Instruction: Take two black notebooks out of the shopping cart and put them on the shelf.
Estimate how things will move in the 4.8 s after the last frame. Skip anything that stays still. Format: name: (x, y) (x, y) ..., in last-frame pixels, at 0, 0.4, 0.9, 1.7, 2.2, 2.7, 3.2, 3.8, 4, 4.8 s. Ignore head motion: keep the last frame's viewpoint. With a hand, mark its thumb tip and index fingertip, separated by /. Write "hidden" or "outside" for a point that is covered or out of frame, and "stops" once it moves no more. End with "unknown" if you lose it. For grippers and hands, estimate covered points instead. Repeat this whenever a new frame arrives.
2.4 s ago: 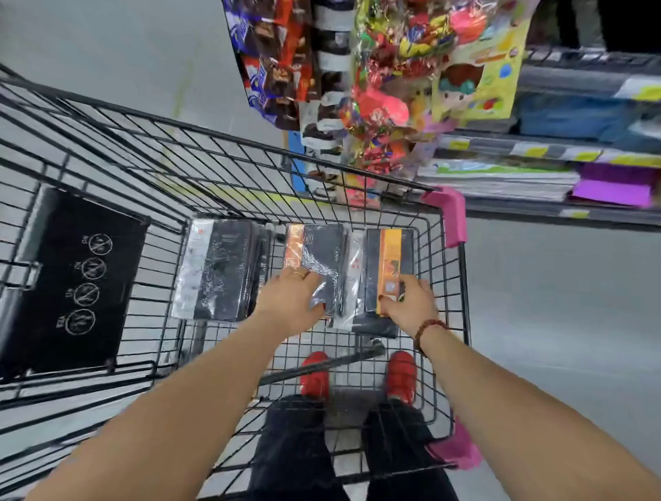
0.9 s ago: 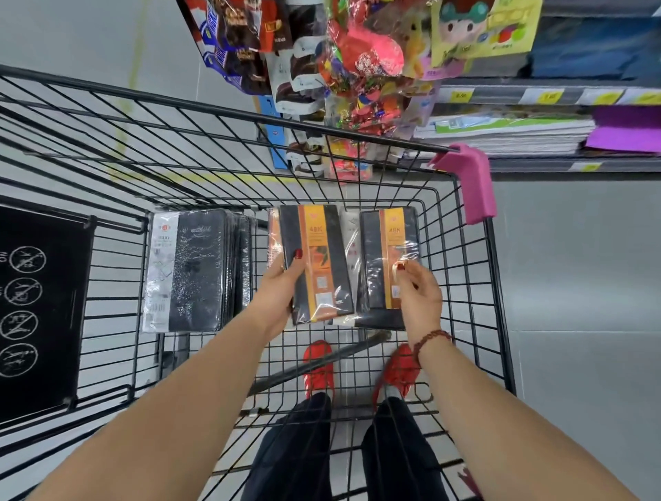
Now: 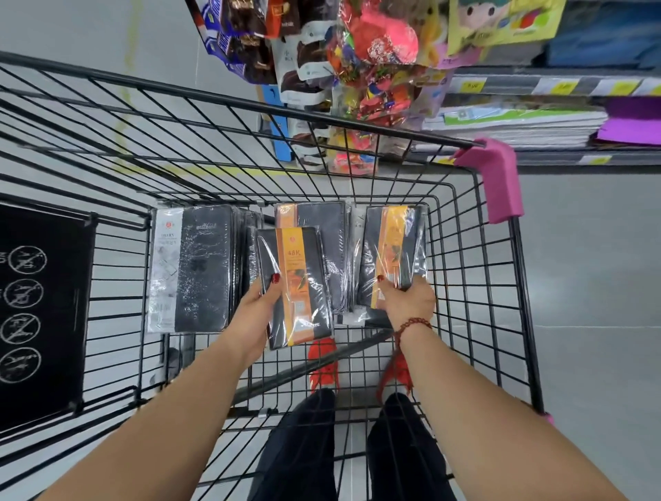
small black notebook with yellow-orange band: (294, 285) (287, 285) (656, 425) hidden outside outside outside outside outside outside
small black notebook with yellow-orange band: (391, 256) (417, 274) outside hidden outside outside outside outside outside outside
left hand: (281, 280)/(283, 272) (275, 277)/(275, 266) outside/(520, 302) outside outside outside outside outside outside outside
right hand: (379, 275)/(400, 278) (434, 297)/(425, 294) outside unknown

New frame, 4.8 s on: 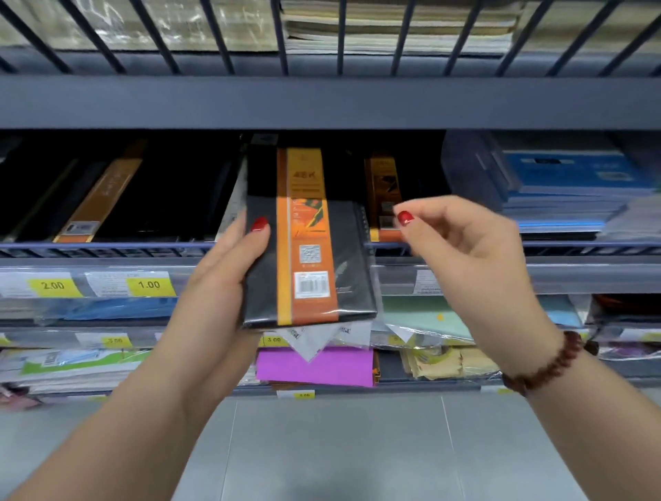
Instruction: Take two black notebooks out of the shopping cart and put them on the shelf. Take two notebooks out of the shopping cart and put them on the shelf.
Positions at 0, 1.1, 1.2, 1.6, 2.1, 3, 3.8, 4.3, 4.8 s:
small black notebook with yellow-orange band: (308, 236) (391, 190) (391, 191) (397, 186) (397, 186) hidden hidden hidden hidden
left hand: (271, 228)/(290, 201) (369, 228)/(350, 193) (368, 231)/(347, 204) (350, 241)/(336, 207) (129, 438)/(100, 272) unknown
right hand: (397, 222)/(392, 208) (405, 222)/(429, 185) (406, 222)/(429, 187) (411, 237)/(427, 192) (282, 392)/(266, 223) unknown

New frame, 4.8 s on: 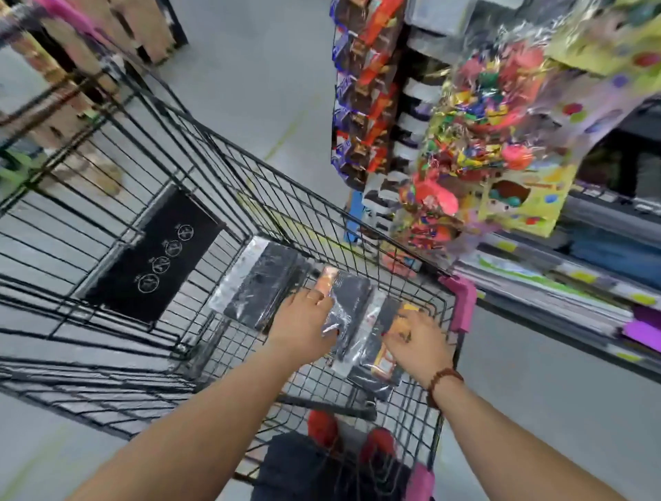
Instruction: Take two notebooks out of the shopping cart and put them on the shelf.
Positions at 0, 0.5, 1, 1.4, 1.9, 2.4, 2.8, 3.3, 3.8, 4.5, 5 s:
small black notebook with yellow-orange band: (393, 340) (393, 340) (393, 335) (392, 340) (349, 316) (323, 315) (318, 317) (313, 310) (318, 295) (580, 461) outside
black 25K notebook with white band: (376, 344) (376, 344) (376, 344) (376, 344) (376, 344) (379, 341) (377, 342) (373, 344) (396, 357) outside outside
left hand: (339, 326)/(333, 295) (337, 336)/(342, 312) (327, 333)/(333, 314) (330, 327)/(337, 311) (346, 304)/(344, 314) (318, 301)/(317, 311) (314, 304)/(312, 312) (309, 297)/(310, 302) (313, 278)/(312, 250) (591, 449)/(588, 379) outside
right hand: (384, 334)/(395, 313) (382, 344)/(399, 338) (373, 349)/(408, 358) (392, 354)/(405, 358) (354, 332)/(359, 326) (391, 345)/(407, 352) (394, 343)/(402, 353) (389, 342)/(393, 344) (438, 369)/(455, 352) outside outside

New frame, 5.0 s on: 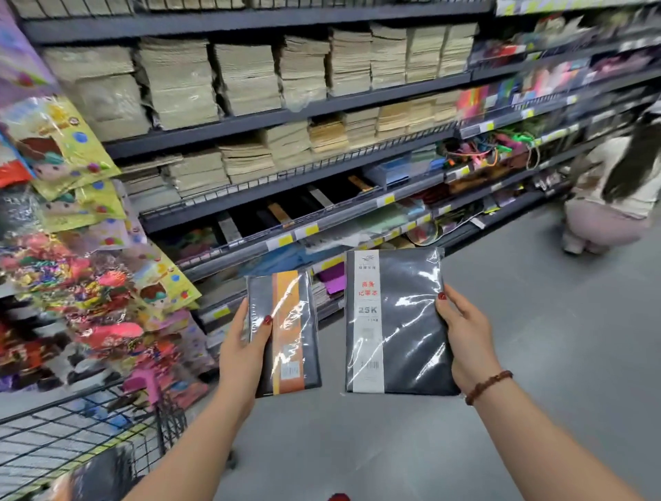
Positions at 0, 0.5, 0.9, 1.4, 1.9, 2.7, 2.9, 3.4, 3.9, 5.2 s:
small black notebook with yellow-orange band: (284, 333) (311, 252) (321, 222) (323, 217) (315, 219) (312, 219) (312, 220) (330, 210) (368, 188) (365, 181)
black 25K notebook with white band: (399, 321) (383, 236) (377, 210) (353, 197) (335, 197) (331, 190) (331, 190) (338, 188) stops
left hand: (270, 319)/(252, 293) (300, 244)/(286, 229) (311, 217)/(300, 205) (313, 215)/(302, 209) (305, 218)/(297, 209) (304, 215)/(291, 210) (303, 216)/(292, 211) (321, 208)/(310, 200) (369, 192)/(347, 189) (362, 191)/(353, 186)
right hand: (435, 299)/(438, 283) (409, 226)/(411, 220) (395, 202)/(396, 199) (361, 186)/(360, 186) (335, 192)/(336, 194) (338, 202)/(332, 193) (339, 201)/(333, 195) (349, 200)/(343, 195) (378, 189)/(374, 183) (372, 186)/(370, 179)

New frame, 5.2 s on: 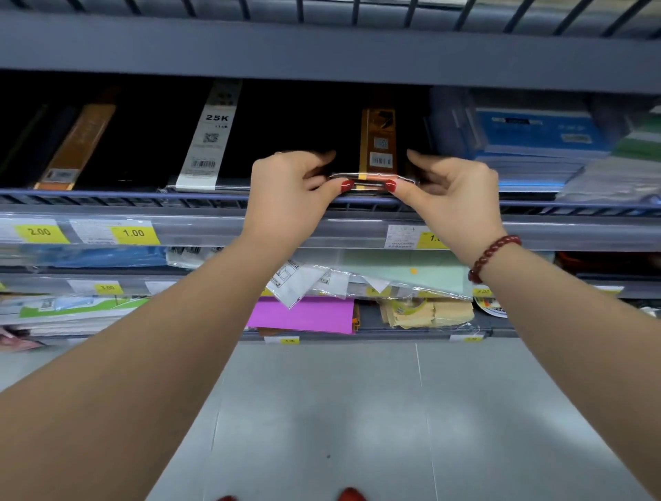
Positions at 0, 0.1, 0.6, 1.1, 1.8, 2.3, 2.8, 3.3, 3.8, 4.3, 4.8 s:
left hand: (343, 180)/(330, 148) (341, 189)/(329, 147) (204, 273)/(184, 188) unknown
right hand: (389, 180)/(408, 145) (389, 185)/(407, 145) (329, 262)/(344, 157) unknown

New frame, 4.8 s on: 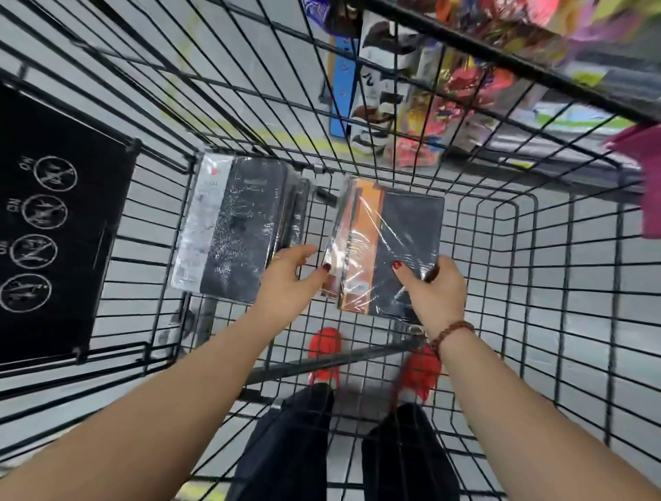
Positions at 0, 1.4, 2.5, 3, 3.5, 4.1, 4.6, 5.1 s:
black feather-print notebook with orange band: (391, 251) (269, 253) outside hidden hidden outside outside outside
black feather-print notebook with orange band: (339, 243) (388, 252) hidden hidden hidden hidden outside outside
left hand: (327, 266)/(318, 246) (240, 232)/(246, 250) unknown
right hand: (398, 262)/(414, 260) (384, 255)/(407, 254) unknown

